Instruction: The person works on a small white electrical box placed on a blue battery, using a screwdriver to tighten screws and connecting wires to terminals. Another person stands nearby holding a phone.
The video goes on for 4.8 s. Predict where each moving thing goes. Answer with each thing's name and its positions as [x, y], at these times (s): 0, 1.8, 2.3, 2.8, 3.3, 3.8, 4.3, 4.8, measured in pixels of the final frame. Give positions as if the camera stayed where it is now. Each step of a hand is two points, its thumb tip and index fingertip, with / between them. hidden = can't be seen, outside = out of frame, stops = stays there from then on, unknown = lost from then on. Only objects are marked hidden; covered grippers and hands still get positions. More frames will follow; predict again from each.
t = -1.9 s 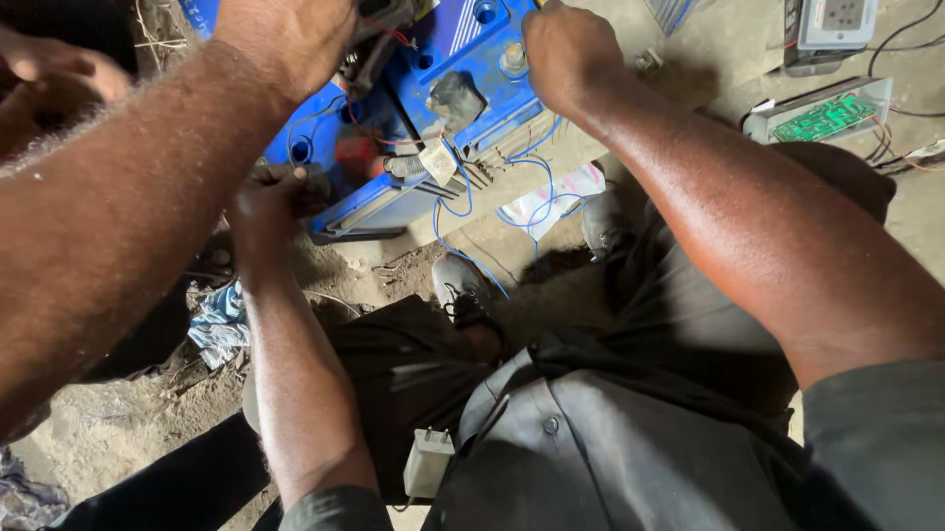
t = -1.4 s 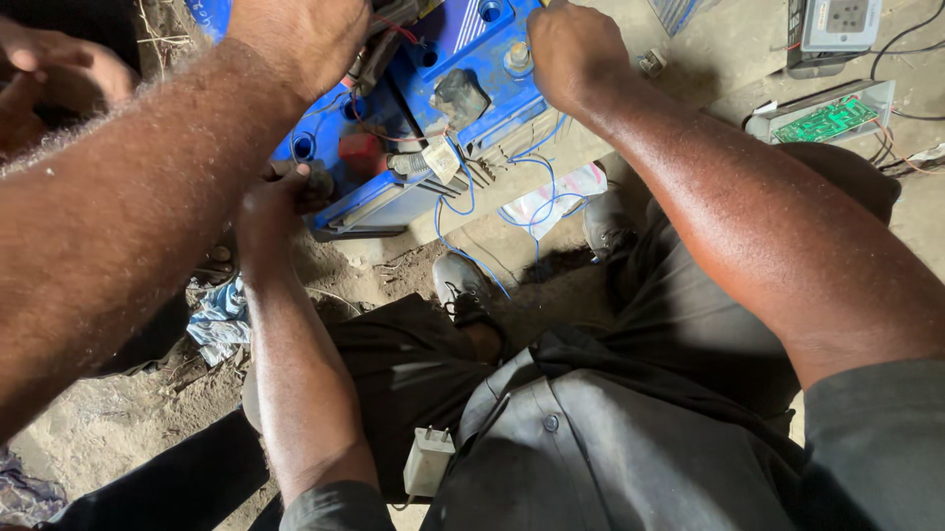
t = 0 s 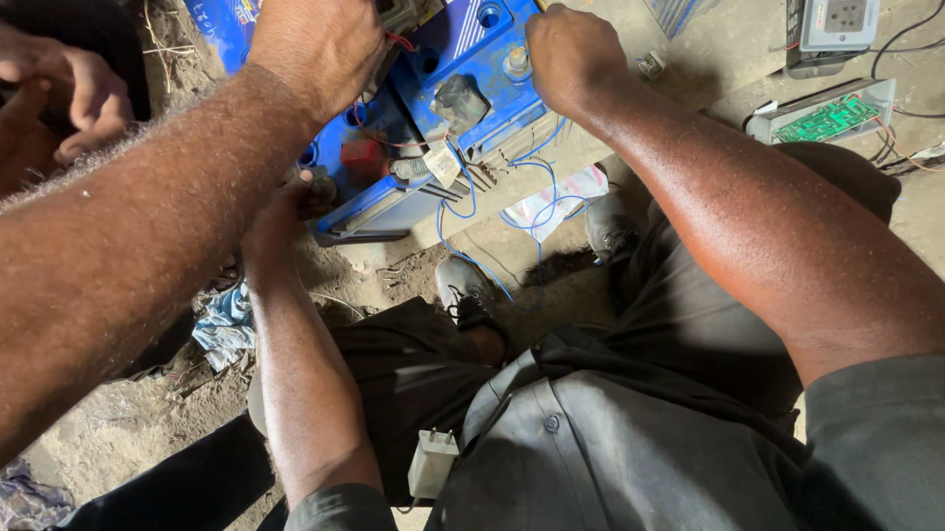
left hand: [312, 170]/[306, 163] [307, 24]/[304, 19] outside outside outside outside outside outside

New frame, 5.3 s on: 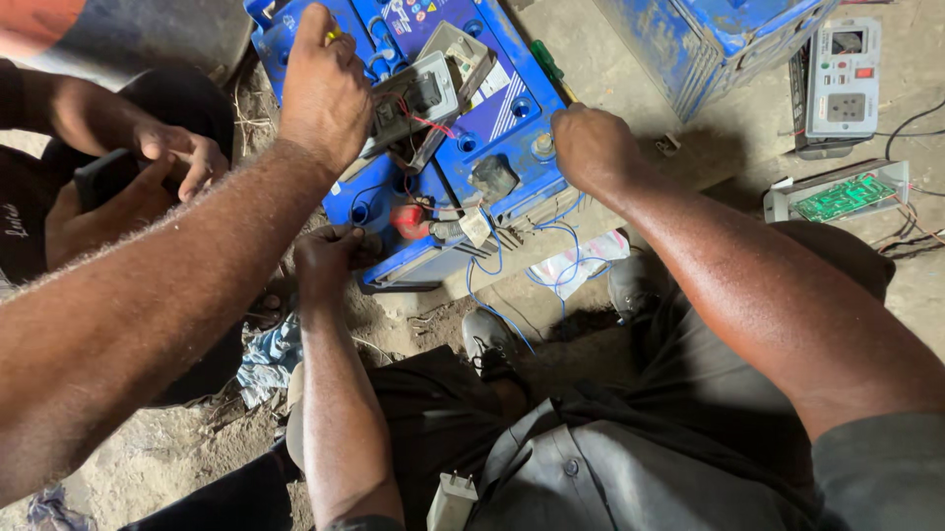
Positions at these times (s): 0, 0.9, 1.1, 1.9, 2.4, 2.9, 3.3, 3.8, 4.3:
left hand: [345, 155]/[352, 158] [359, 230]/[365, 235] [359, 228]/[362, 231] [372, 226]/[376, 227] [372, 193]/[375, 194] [396, 166]/[394, 174] [374, 213]/[383, 214] [377, 218]/[383, 219] [383, 222]/[385, 224]

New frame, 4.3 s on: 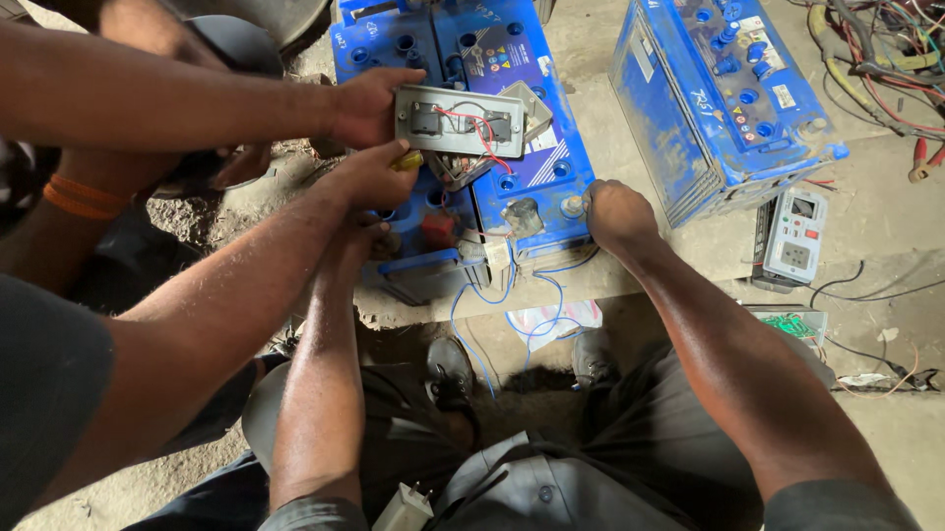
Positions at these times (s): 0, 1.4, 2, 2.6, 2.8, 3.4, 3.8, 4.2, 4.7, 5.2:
thin blue wire: [551, 277] [549, 279] [549, 279] [548, 280] [547, 279] [548, 281] [552, 279] [562, 279] [570, 275] [571, 276]
left hand: [393, 223]/[393, 226] [394, 163]/[388, 168] [398, 151]/[390, 164] [399, 158]/[395, 159] [398, 160]/[398, 158] [388, 193]/[396, 185] [483, 108]/[495, 87] [495, 132]/[498, 112] [465, 96]/[474, 92] [481, 119]/[495, 117]

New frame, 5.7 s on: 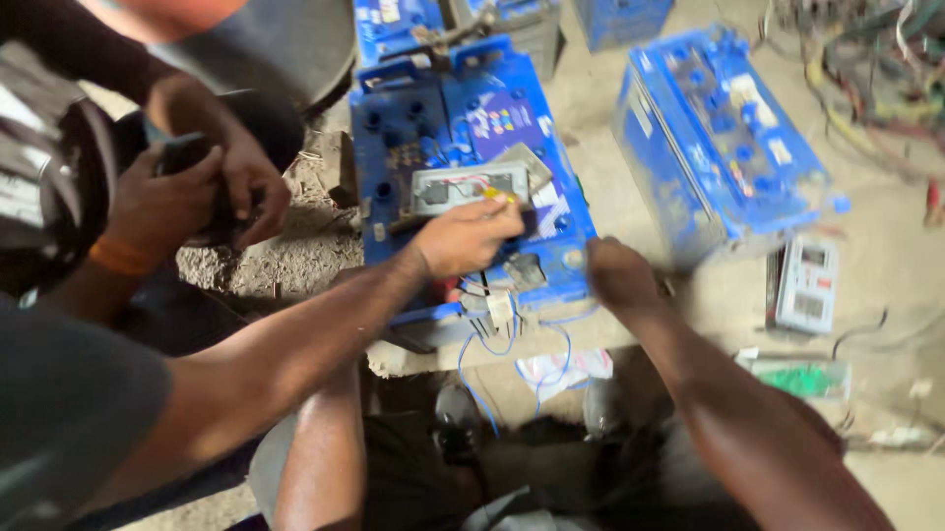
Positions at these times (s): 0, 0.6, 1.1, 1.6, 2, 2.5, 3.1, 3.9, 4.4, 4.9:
thin blue wire: [555, 327] [549, 324] [550, 323] [551, 323] [551, 326] [553, 325] [555, 330] [569, 340] stops
left hand: [495, 191]/[498, 194] [497, 190]/[507, 189] [499, 192]/[508, 190] [500, 187]/[507, 191] [499, 194]/[508, 196] [499, 184]/[508, 185] [525, 212]/[540, 191] [501, 157]/[512, 158] [482, 160]/[495, 159] [487, 165]/[500, 166]
right hand: [596, 256]/[595, 257] [588, 255]/[590, 254] [586, 255]/[590, 255] [589, 256]/[593, 258] [590, 257]/[591, 255] [597, 256]/[594, 256] [591, 265]/[590, 263] [580, 267]/[579, 263] stops

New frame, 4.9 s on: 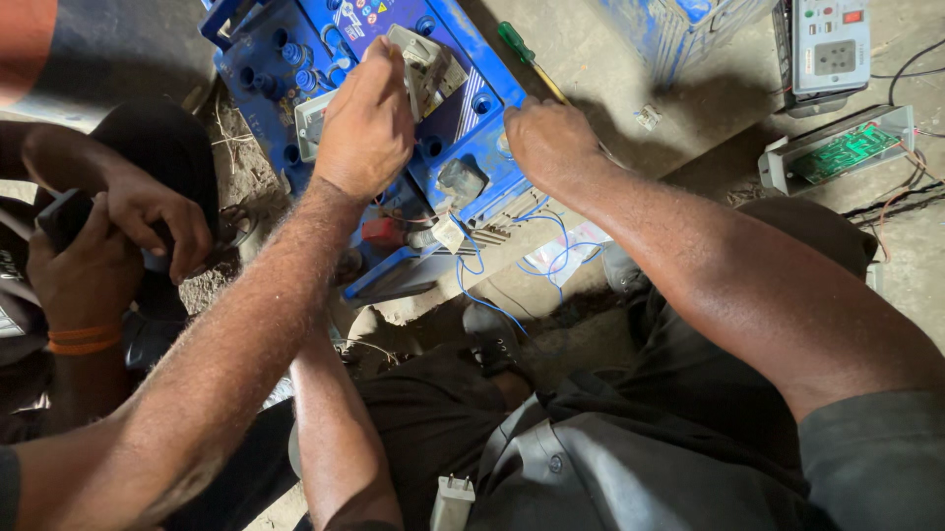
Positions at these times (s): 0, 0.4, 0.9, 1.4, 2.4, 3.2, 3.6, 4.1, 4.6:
left hand: [351, 66]/[364, 60] [320, 60]/[333, 64] [295, 86]/[279, 83] [330, 191]/[322, 187] [338, 252]/[338, 251] [358, 240]/[358, 237] [363, 234]/[369, 236] [368, 234]/[366, 236] [299, 254]/[285, 255]
right hand: [525, 133]/[524, 127] [525, 134]/[525, 130] [525, 133]/[526, 129] [522, 138]/[523, 130] [527, 136]/[524, 129] [551, 121]/[550, 121] [547, 117]/[547, 111] [551, 118]/[543, 90] [589, 93]/[588, 62]

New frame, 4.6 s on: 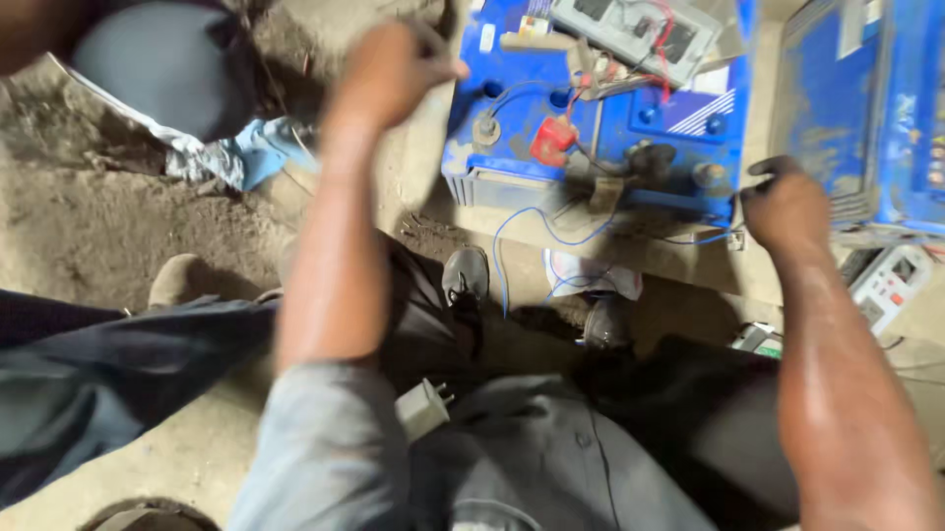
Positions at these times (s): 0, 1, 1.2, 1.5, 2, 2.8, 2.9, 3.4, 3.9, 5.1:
white plug-in charger: [419, 410] [381, 353] [425, 109] outside outside outside outside outside outside outside
white socket faceplate with red wires: [635, 24] [635, 24] [635, 24] [635, 24] outside outside outside outside outside outside
thin blue wire: [628, 240] [637, 253] [624, 251] [587, 237] [587, 237] [587, 237] [587, 237] hidden hidden hidden
left hand: [456, 76]/[432, 61] [399, 394]/[365, 337] [445, 164]/[397, 84] outside outside outside outside outside outside outside
right hand: [742, 189]/[762, 167] [747, 220]/[761, 195] [766, 203]/[780, 172] [750, 59]/outside [600, 53]/outside outside outside outside outside outside

